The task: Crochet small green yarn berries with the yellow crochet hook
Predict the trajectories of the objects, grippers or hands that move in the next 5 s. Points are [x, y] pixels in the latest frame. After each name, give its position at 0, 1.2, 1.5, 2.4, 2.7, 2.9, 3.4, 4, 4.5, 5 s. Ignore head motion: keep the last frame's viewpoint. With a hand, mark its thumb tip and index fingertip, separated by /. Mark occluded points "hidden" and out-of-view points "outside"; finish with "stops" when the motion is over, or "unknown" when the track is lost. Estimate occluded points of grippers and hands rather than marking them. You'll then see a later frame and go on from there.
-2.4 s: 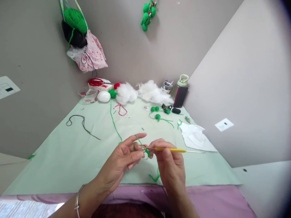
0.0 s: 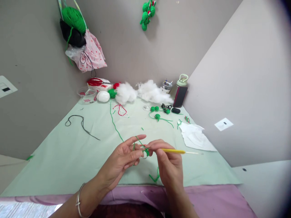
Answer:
yellow crochet hook: [173, 151] [175, 148] [174, 150] [158, 179] [175, 148] [173, 152] [163, 179] [180, 149] [175, 152] [173, 153]
right hand: [156, 149]/[150, 150] [161, 146]/[155, 148] [158, 146]/[152, 148] [151, 153]/[143, 151] [161, 145]/[155, 148] [156, 147]/[150, 148] [151, 155]/[144, 152] [162, 146]/[156, 147] [157, 149]/[150, 148] [156, 149]/[148, 148]

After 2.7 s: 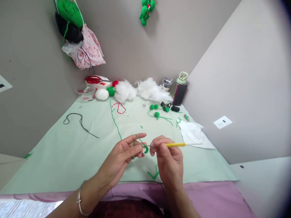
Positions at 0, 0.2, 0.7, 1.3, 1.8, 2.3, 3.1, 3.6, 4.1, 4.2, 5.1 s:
yellow crochet hook: [174, 145] [172, 149] [162, 176] [179, 146] [174, 149] [172, 150] [174, 150] [169, 172] [178, 153] [176, 144] [172, 143]
right hand: [160, 143]/[153, 145] [155, 145]/[149, 145] [150, 153]/[143, 149] [161, 143]/[155, 144] [156, 147]/[148, 146] [155, 146]/[147, 146] [157, 144]/[151, 144] [153, 151]/[145, 147] [157, 146]/[152, 144] [162, 142]/[156, 144] [159, 143]/[152, 147]

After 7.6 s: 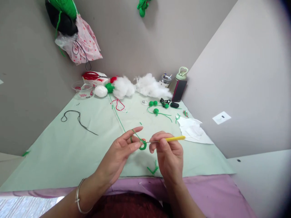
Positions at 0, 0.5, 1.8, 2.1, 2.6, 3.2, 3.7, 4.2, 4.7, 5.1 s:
yellow crochet hook: [173, 139] [176, 139] [176, 148] [168, 142] [171, 141] [173, 143] [176, 151] [178, 143] [175, 145] [177, 148]
left hand: [143, 141]/[143, 128] [140, 139]/[144, 130] [141, 140]/[145, 130] [144, 142]/[145, 130] [142, 143]/[145, 132] [145, 144]/[144, 130] [143, 141]/[143, 131] [140, 139]/[142, 129] [144, 143]/[144, 138] [143, 141]/[144, 141]
right hand: [159, 140]/[152, 142] [163, 137]/[157, 140] [156, 142]/[151, 141] [156, 140]/[149, 143] [158, 140]/[152, 143] [159, 142]/[152, 144] [156, 145]/[149, 144] [162, 141]/[156, 141] [159, 140]/[153, 140] [160, 143]/[154, 144]

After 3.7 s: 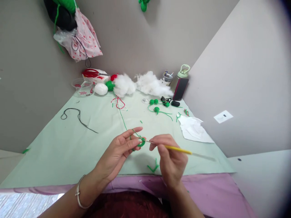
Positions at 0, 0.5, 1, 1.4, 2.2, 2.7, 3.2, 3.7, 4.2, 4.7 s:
yellow crochet hook: [177, 149] [179, 142] [176, 143] [178, 146] [176, 149] [177, 153] [180, 146] [179, 146] [178, 147] [177, 148]
green crocheted ring with working yarn: [141, 142] [140, 142] [142, 144] [141, 144] [142, 144] [144, 147] [142, 146] [141, 147] stops
left hand: [143, 140]/[143, 129] [140, 137]/[142, 127] [144, 141]/[145, 137] [144, 139]/[144, 139] [144, 140]/[143, 141] [146, 143]/[142, 127] [144, 143]/[144, 142] [143, 142]/[142, 143] stops
right hand: [156, 144]/[149, 143] [162, 139]/[156, 140] [159, 138]/[154, 139] [160, 141]/[154, 142] [158, 143]/[152, 143] [158, 143]/[152, 143] [161, 141]/[155, 143] [161, 143]/[154, 145] [160, 143]/[153, 145] [157, 145]/[151, 147]

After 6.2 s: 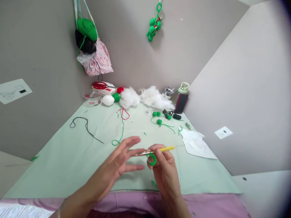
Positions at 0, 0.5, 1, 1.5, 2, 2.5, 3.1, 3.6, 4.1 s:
yellow crochet hook: [165, 149] [170, 156] [163, 155] [155, 152] [137, 139] [129, 132] [139, 137] [142, 139] [143, 141]
green crocheted ring with working yarn: [152, 159] [144, 157] [144, 156] [143, 155] [129, 146] [125, 143] [133, 148] [134, 149] [135, 150]
red-handled thread snips: [142, 154] [142, 154] [140, 153] [138, 152] [136, 152] [147, 151] [143, 154] [143, 156] [144, 156]
left hand: [125, 142]/[136, 136] [142, 152]/[144, 140] [146, 149]/[145, 142] [145, 147]/[142, 146] [131, 143]/[130, 138] [124, 141]/[126, 138] [135, 142]/[132, 142] [137, 144]/[134, 142] [138, 145]/[135, 143]
right hand: [157, 148]/[152, 151] [153, 152]/[147, 151] [147, 159]/[146, 147] [147, 157]/[145, 154] [143, 154]/[138, 150] [149, 156]/[142, 154] [145, 154]/[138, 166] [144, 155]/[141, 170] [143, 155]/[137, 168]

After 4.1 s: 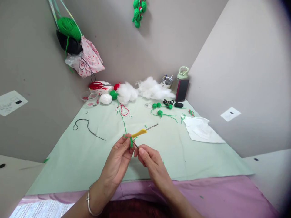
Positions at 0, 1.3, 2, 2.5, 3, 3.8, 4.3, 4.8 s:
yellow crochet hook: [139, 133] [165, 150] [174, 159] [177, 150] [170, 150] [171, 144] [174, 146] [186, 140]
green crocheted ring with working yarn: [131, 143] [143, 150] [143, 150] [142, 148] [144, 150] [145, 152] [142, 149] [134, 143]
red-handled thread snips: [138, 148] [158, 138] stops
left hand: [133, 138]/[132, 137] [142, 147]/[142, 137] [143, 146]/[144, 138] [143, 145]/[145, 137] [145, 147]/[144, 134] [143, 147]/[144, 138] [144, 147]/[143, 135] [136, 141]/[137, 132]
right hand: [139, 147]/[136, 159] [152, 145]/[144, 147] [157, 151]/[147, 150] [161, 146]/[153, 146] [156, 147]/[148, 149] [158, 145]/[151, 148] [158, 145]/[151, 147] [171, 139]/[164, 141]

